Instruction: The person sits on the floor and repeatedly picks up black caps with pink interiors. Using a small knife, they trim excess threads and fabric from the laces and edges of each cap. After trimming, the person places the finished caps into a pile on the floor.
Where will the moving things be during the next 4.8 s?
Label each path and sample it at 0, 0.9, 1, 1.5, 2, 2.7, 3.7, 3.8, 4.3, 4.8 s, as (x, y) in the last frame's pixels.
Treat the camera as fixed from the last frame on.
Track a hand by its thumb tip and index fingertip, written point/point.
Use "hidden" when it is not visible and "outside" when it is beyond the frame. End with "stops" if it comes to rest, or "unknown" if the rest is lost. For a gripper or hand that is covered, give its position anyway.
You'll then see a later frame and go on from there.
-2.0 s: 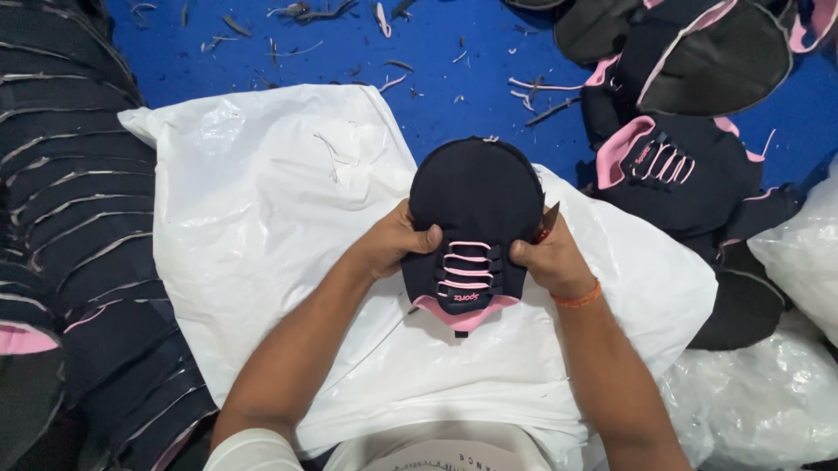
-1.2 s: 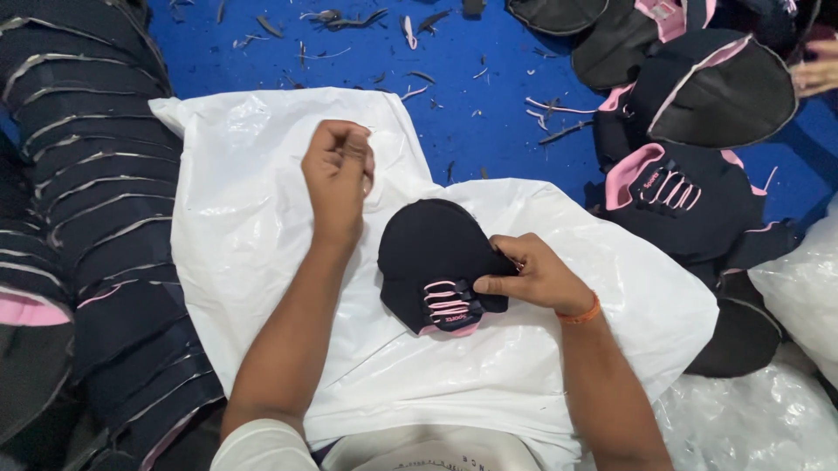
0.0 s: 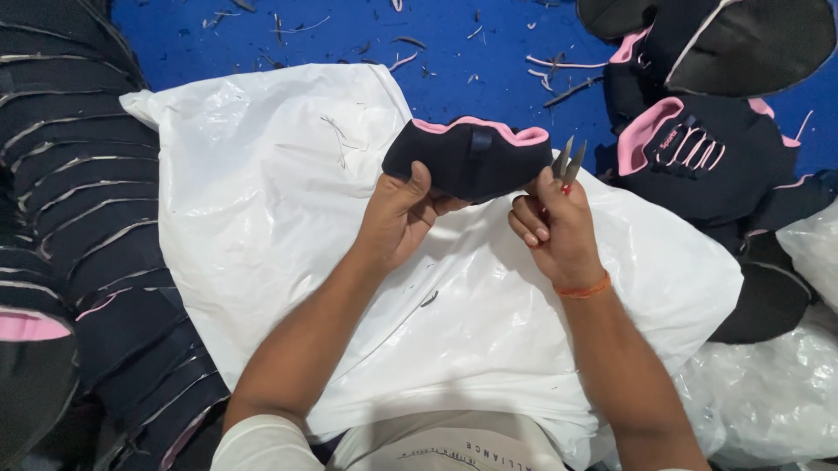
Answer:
navy shoe upper with pink lining: (467, 160) (463, 189) (471, 198) (474, 205) (462, 202) (441, 210) (441, 223) stops
red-handled thread snips: (567, 170) (552, 179) (559, 171) (560, 175) (537, 175) (463, 202) (477, 200) stops
left hand: (413, 160)/(448, 150) (428, 187)/(415, 109) (431, 202)/(434, 119) (435, 212)/(446, 138) (452, 185)/(445, 154) (439, 173)/(443, 146) (449, 195)/(444, 126) stops
right hand: (549, 169)/(542, 183) (516, 192)/(513, 161) (510, 196)/(512, 161) (513, 185)/(521, 166) (496, 193)/(509, 172) (455, 226)/(467, 202) (472, 217)/(485, 190) (472, 217)/(487, 188) (472, 214)/(491, 198) (472, 213)/(491, 202)

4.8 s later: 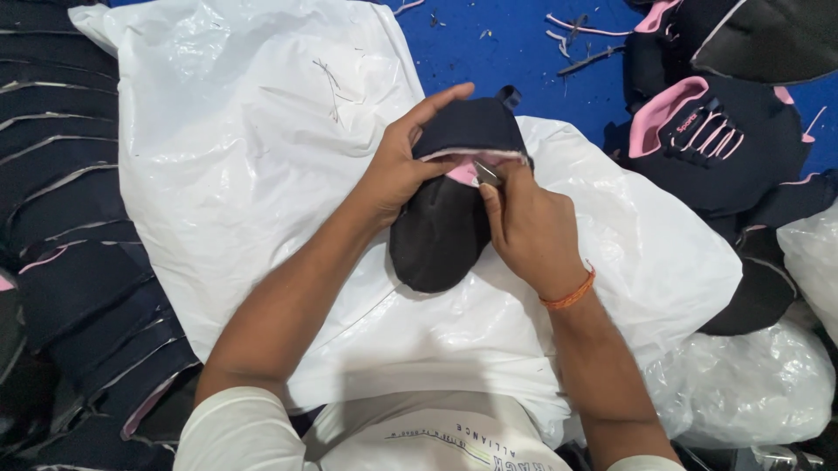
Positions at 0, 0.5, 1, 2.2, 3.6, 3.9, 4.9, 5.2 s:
navy shoe upper with pink lining: (452, 192) (450, 193) (455, 189) (460, 131) outside outside outside outside
red-handled thread snips: (490, 175) (487, 181) (494, 176) (496, 144) (523, 198) (528, 190) (523, 166) (525, 167)
left hand: (462, 171)/(469, 90) (465, 170)/(472, 96) (462, 160)/(465, 91) (436, 104)/(437, 49) (12, 279)/(9, 317) outside outside outside
right hand: (485, 186)/(506, 177) (478, 196)/(505, 177) (482, 190)/(510, 178) (488, 166)/(504, 157) (481, 202)/(495, 180) (489, 191)/(502, 176) (493, 173)/(508, 164) (493, 173)/(511, 162)

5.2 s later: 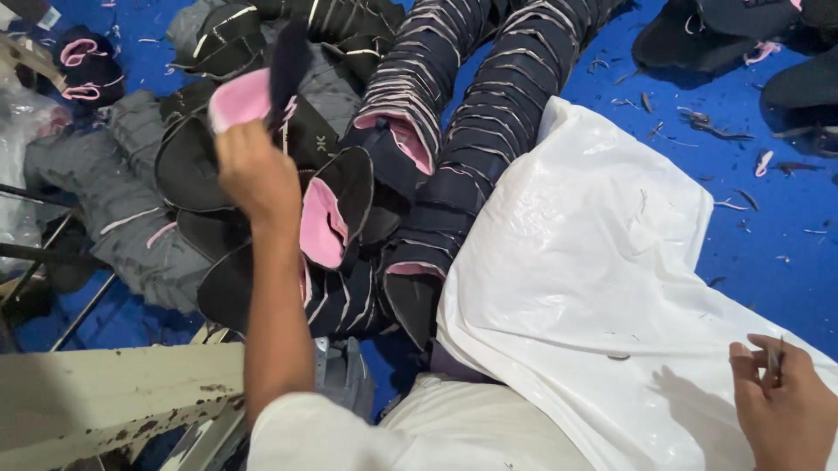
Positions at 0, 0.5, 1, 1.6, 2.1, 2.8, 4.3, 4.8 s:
navy shoe upper with pink lining: (266, 89) (343, 203) (249, 211) (212, 255) hidden hidden hidden hidden
red-handled thread snips: (775, 362) (788, 355) (768, 366) (737, 383) (772, 383) (788, 409) (760, 464) (738, 436)
left hand: (270, 141)/(272, 131) (372, 260)/(356, 239) (328, 229)/(310, 234) (288, 242)/(270, 249) unknown
right hand: (739, 345)/(762, 351) (738, 343)/(757, 346) (752, 337)/(765, 335) (726, 370)/(740, 358) (766, 392)/(770, 365) (788, 419)/(794, 385) (747, 437)/(726, 423) (729, 408)/(708, 401)

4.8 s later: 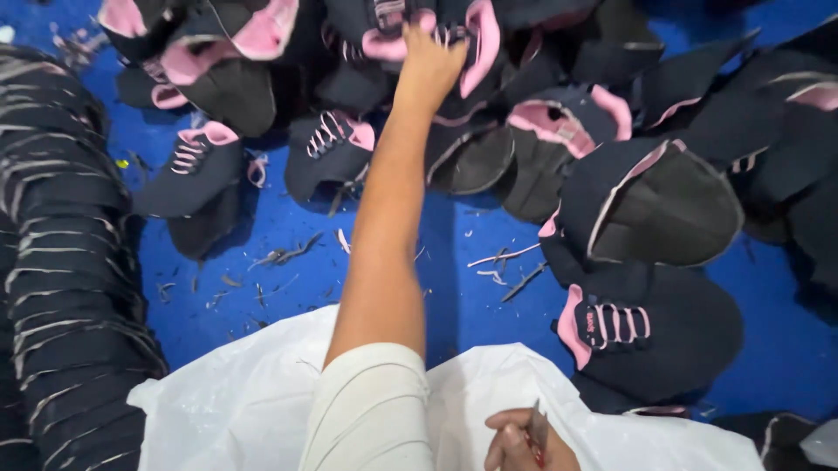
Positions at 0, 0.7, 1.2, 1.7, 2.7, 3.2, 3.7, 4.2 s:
red-handled thread snips: (536, 433) (587, 470) (530, 447) (519, 462) outside outside outside outside
navy shoe upper with pink lining: hidden (307, 327) (286, 276) (293, 270) outside outside outside outside
navy shoe upper with pink laces: (382, 24) (388, 350) (369, 370) stops
bunch of navy and pink shoe uppers: (469, 46) (471, 380) (449, 398) stops
left hand: (457, 52)/(454, 47) (411, 434)/(427, 372) (344, 301)/(318, 282) (320, 263)/(316, 265) outside outside outside outside
right hand: (509, 426)/(501, 425) (558, 461)/(537, 443) (510, 446)/(494, 435) (500, 458)/(480, 447) outside/(479, 451) outside/(474, 465) outside outside/(491, 465)

